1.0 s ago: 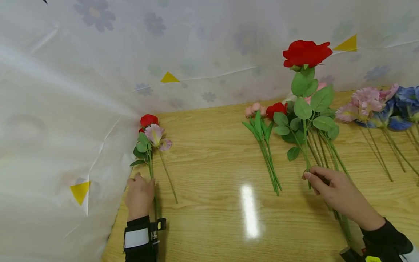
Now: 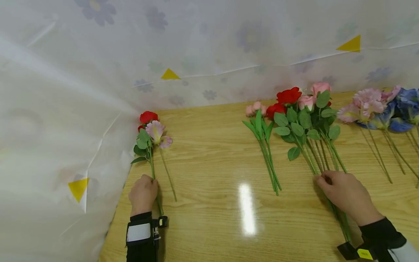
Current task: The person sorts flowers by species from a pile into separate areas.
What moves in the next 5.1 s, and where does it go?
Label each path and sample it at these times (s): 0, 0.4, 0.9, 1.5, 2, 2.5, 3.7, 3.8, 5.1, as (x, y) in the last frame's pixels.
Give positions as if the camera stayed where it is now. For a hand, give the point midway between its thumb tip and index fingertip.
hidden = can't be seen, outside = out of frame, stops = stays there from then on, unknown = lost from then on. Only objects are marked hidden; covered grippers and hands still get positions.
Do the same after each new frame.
large red rose: (149, 148) (144, 132) (152, 117) (240, 115) (258, 116) (309, 110) (310, 123) stops
pale pink iris: (158, 143) (158, 143) (158, 143) (158, 143) (158, 143) (158, 143) (167, 142) (166, 142) (258, 125)
left hand: (155, 184) (149, 172) (173, 163) (262, 176) (272, 177) (221, 167) (170, 177) (172, 177) (276, 184)
right hand: (321, 183) (321, 180) (314, 178) (270, 194) (278, 196) (316, 178) (322, 188) (323, 188) (278, 199)

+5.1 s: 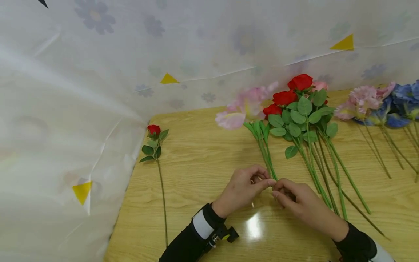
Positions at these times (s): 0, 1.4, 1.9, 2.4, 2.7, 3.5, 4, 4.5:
pale pink iris: (250, 122) hidden hidden (389, 105) stops
small red rosebud: (159, 167) (159, 167) (160, 166) (167, 163) (198, 145) (266, 126) (315, 126) (314, 130)
left hand: (274, 182) (169, 175) (163, 186) (175, 181) (206, 170) (257, 166) (230, 174) (227, 177)

